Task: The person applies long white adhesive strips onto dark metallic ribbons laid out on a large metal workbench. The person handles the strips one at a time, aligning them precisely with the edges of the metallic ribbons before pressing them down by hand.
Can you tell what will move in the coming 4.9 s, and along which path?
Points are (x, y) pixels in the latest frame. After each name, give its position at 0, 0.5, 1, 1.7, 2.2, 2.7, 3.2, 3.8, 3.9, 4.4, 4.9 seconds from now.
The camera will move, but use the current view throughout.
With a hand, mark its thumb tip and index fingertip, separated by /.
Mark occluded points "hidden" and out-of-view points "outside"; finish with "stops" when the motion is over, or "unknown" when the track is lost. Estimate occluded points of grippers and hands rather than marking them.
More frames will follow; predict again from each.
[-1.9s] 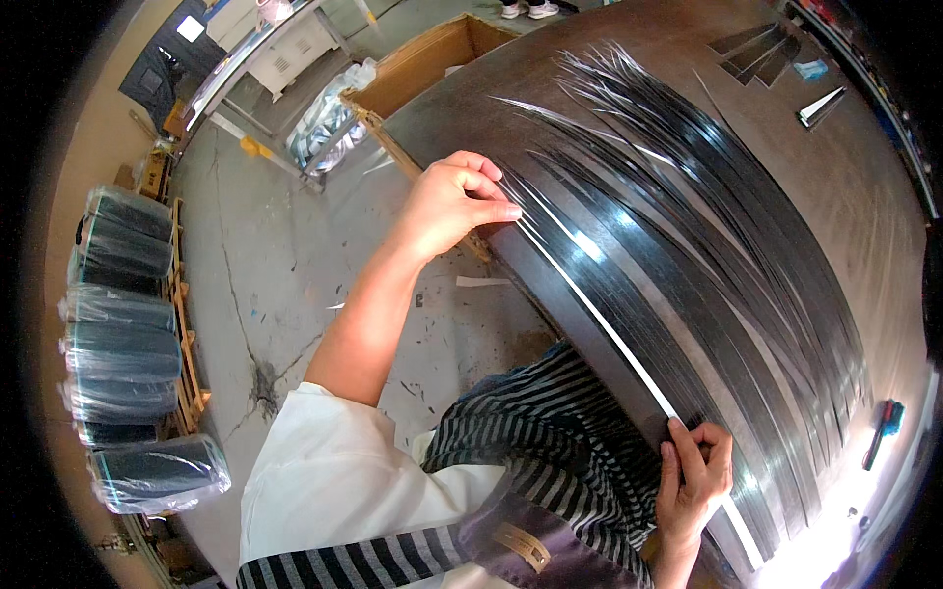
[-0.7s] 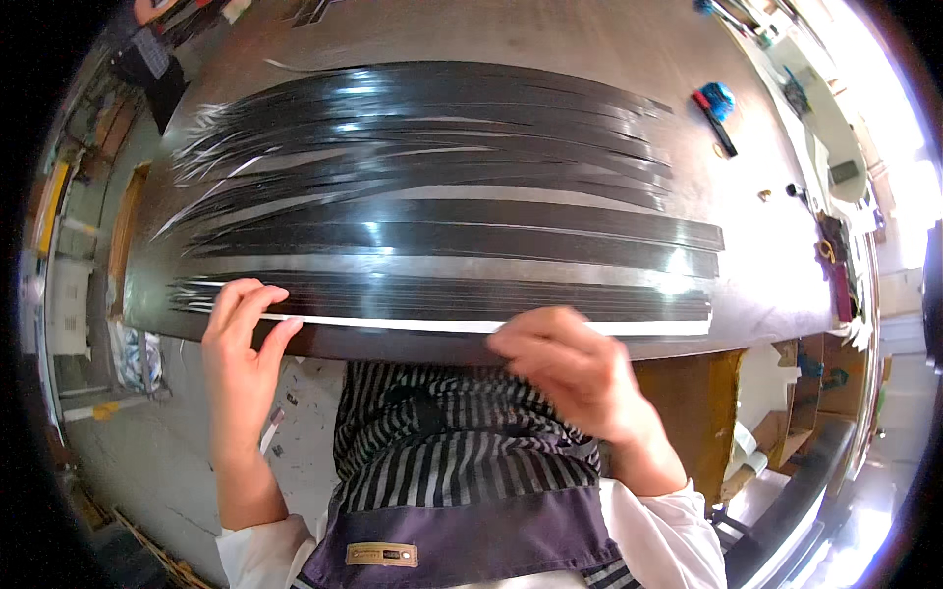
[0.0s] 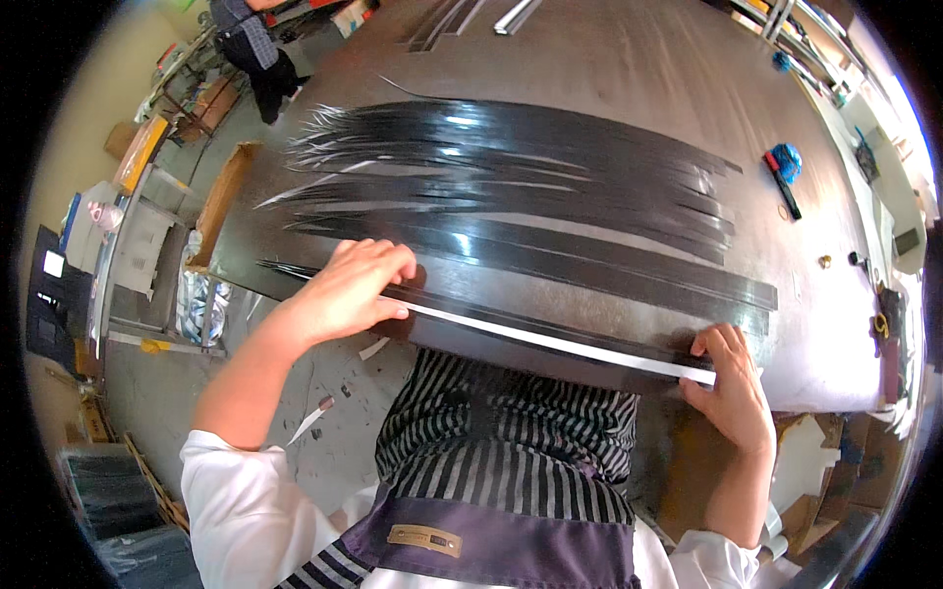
bundle of black and white strips: (523, 328) (527, 329) (522, 304) (569, 327) (581, 326) (578, 322) (503, 262) (569, 100) (564, 101) (583, 108) (615, 101)
blue tape measure: (785, 162) (785, 162) (785, 162) (785, 162) (785, 162) (785, 162) (785, 162) (785, 162) (785, 162) (785, 162) (806, 196)
left hand: (402, 314)/(400, 282) (397, 312)/(402, 287) (393, 283)/(410, 258) (560, 345)/(590, 293) (573, 334)/(605, 301) (578, 336)/(589, 324) (565, 330)/(577, 298) (456, 81)/(463, 66) (476, 83)/(482, 70) (462, 91)/(476, 71) (393, 148)/(407, 116)
right hand: (691, 383)/(702, 350) (693, 384)/(698, 352) (703, 376)/(687, 334) (682, 378)/(678, 334) (704, 387)/(771, 354) (709, 388)/(759, 349) (704, 369)/(705, 320) (721, 151)/(708, 125) (724, 157)/(709, 133) (726, 153)/(723, 127) (801, 187)/(814, 180)

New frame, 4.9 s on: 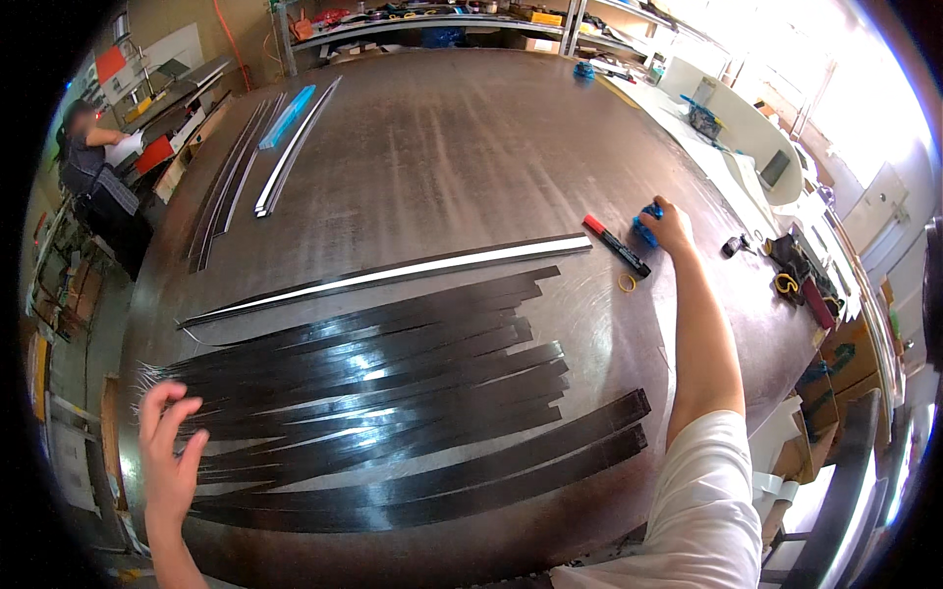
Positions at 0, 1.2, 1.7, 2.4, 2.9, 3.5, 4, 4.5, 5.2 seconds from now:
wide dark tapered ribbon: (420, 511) (420, 511) (426, 477) (438, 486) (433, 493) (409, 494) (534, 445) (432, 496) (370, 537)
left hand: (198, 444)/(190, 411) (324, 545)/(322, 524) (363, 542)/(359, 518) (439, 536)/(440, 508) (567, 499)/(565, 462) (556, 483)/(555, 473) (548, 486)/(556, 467) (295, 520)/(308, 487) (239, 555)/(233, 551)
right hand: (640, 216)/(653, 197) (645, 399)/(649, 392) (631, 447)/(639, 426) (627, 465)/(628, 437) (627, 471)/(626, 444) (620, 474)/(622, 448) (584, 446)/(592, 431) (686, 461)/(697, 437) (654, 456)/(650, 441)

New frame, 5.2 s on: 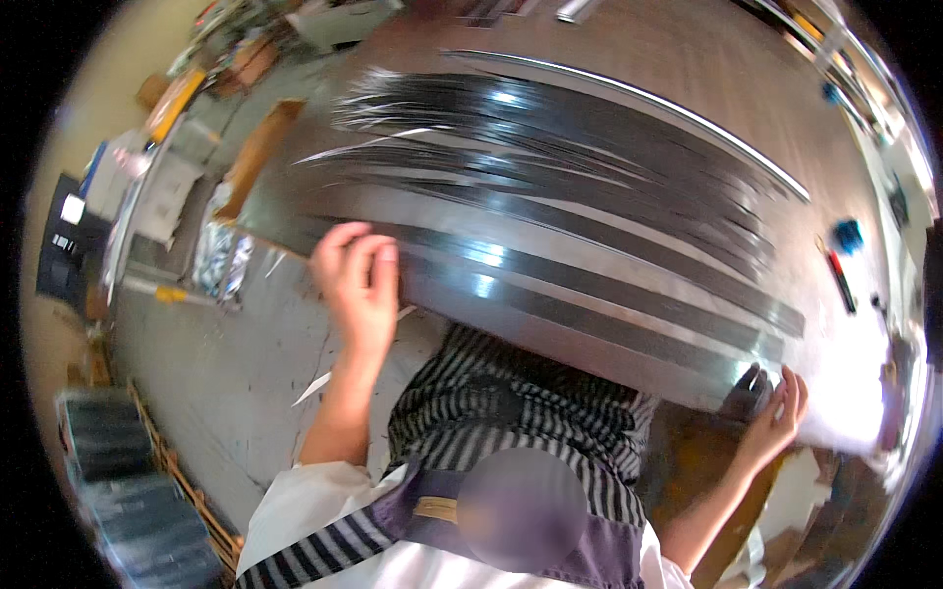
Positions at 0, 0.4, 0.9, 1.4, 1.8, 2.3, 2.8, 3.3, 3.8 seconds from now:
wide dark tapered ribbon: (538, 305) (553, 325) stops
narrow white strip with black back: hidden hidden hidden (622, 191) (626, 185) (576, 266) (624, 341) (627, 343) (622, 349)
left hand: (388, 250)/(383, 244) (452, 248)/(439, 236) (483, 254)/(489, 230) (490, 271)/(498, 253) (484, 271)/(494, 260) (646, 353)/(676, 262) (406, 247)/(429, 238) (423, 271)/(419, 272) (425, 282)/(422, 281)
right hand: (784, 385)/(786, 371) (760, 363)/(764, 353) (764, 338)/(772, 321) (770, 272)/(774, 276) (786, 257)/(790, 258) (801, 433)/(793, 417) (792, 417)/(796, 403) (773, 400)/(776, 392) (767, 397)/(772, 397)

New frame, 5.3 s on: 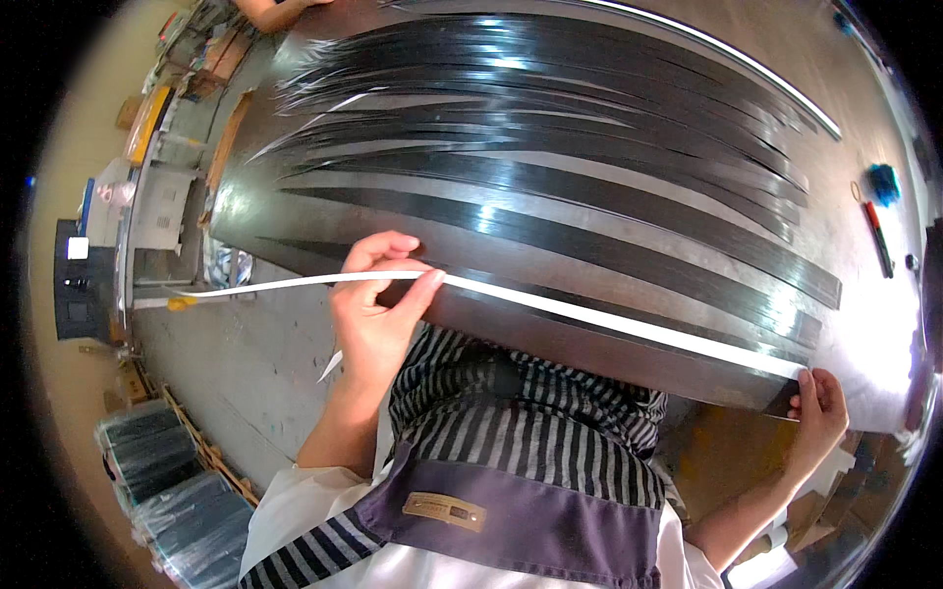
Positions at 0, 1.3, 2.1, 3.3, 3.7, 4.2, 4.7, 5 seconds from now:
wide dark tapered ribbon: (553, 237) (553, 237) (553, 237) (553, 237) (553, 237) (553, 237) (553, 237) (570, 247)
narrow white strip with black back: (508, 294) (499, 280) (440, 265) (492, 268) (497, 272) (589, 314) (598, 316) (598, 316)
left hand: (431, 277)/(426, 268) (457, 276)/(445, 267) (310, 245)/(305, 243) (380, 252)/(353, 244) (376, 243)/(368, 233) (392, 249)/(383, 240) (449, 247)/(452, 233) (516, 257)/(521, 231)
right hand: (808, 372)/(812, 371) (542, 334)/(531, 292) (559, 328)/(552, 296) (555, 324)/(547, 294) (547, 325)/(537, 290) (749, 379)/(765, 366) (813, 348)/(826, 328) (801, 333)/(813, 316)

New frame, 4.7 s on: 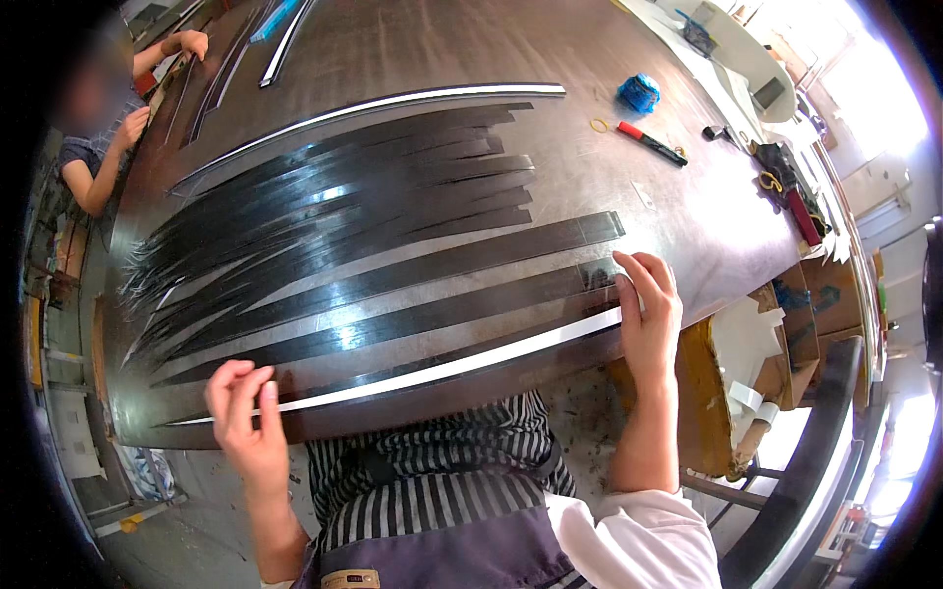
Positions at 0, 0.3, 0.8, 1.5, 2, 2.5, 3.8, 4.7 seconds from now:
wide dark tapered ribbon: (398, 324) (397, 327) (400, 314) (367, 319) (326, 365) (382, 375) (391, 371) (391, 371)
narrow white strip with black back: hidden hidden hidden hidden hidden hidden (383, 315) (412, 377)
left hand: (264, 388)/(261, 377) (310, 373)/(303, 352) (301, 368)/(294, 351) (358, 391)/(431, 345) (161, 414)/(145, 400) (195, 417)/(159, 412) (359, 425)/(379, 416) (237, 414)/(238, 409)
right hand: (619, 283)/(619, 259) (602, 279)/(604, 258) (624, 266)/(624, 255) (677, 215)/(673, 181) (658, 282)/(660, 263) (625, 300)/(623, 293) (619, 320)/(617, 286) (636, 317)/(636, 308)

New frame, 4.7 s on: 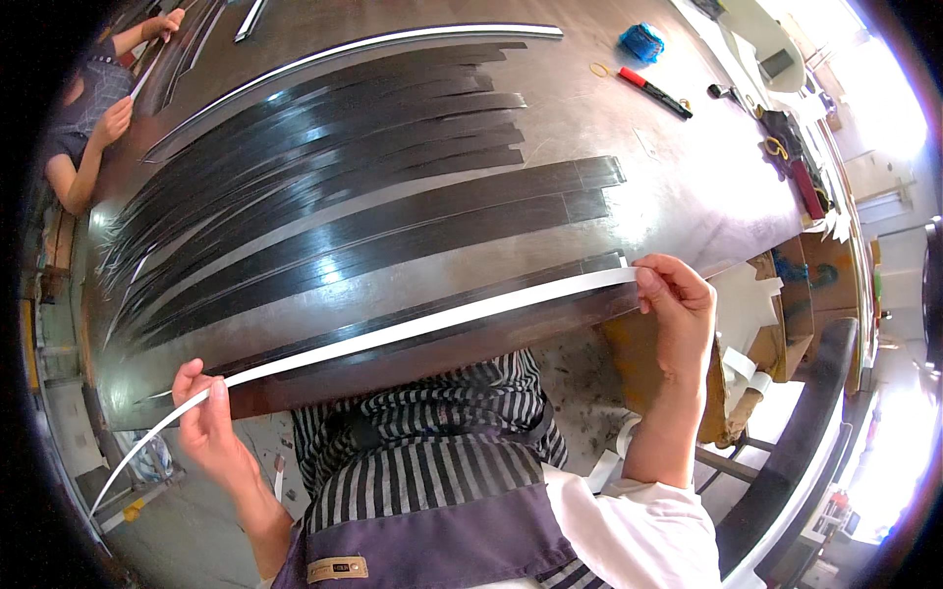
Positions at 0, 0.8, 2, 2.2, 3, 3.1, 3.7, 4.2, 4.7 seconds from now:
narrow white strip with black back: (390, 334) (397, 341) (298, 370) (296, 371) (265, 372) (271, 373) (239, 376) stops
left hand: (213, 384)/(214, 379) (236, 385)/(233, 386) (261, 380)/(252, 375) (260, 381)/(252, 375) (270, 372)/(256, 372) (264, 373)/(250, 371) (180, 393)/(174, 393) (183, 391)/(165, 386) (152, 396)/(139, 386)
right hand: (638, 271)/(638, 261) (623, 271)/(631, 269) (639, 260)/(646, 259) (638, 261)/(645, 263) (346, 389)/(311, 362) (337, 395)/(304, 367) (350, 379)/(322, 360) stops

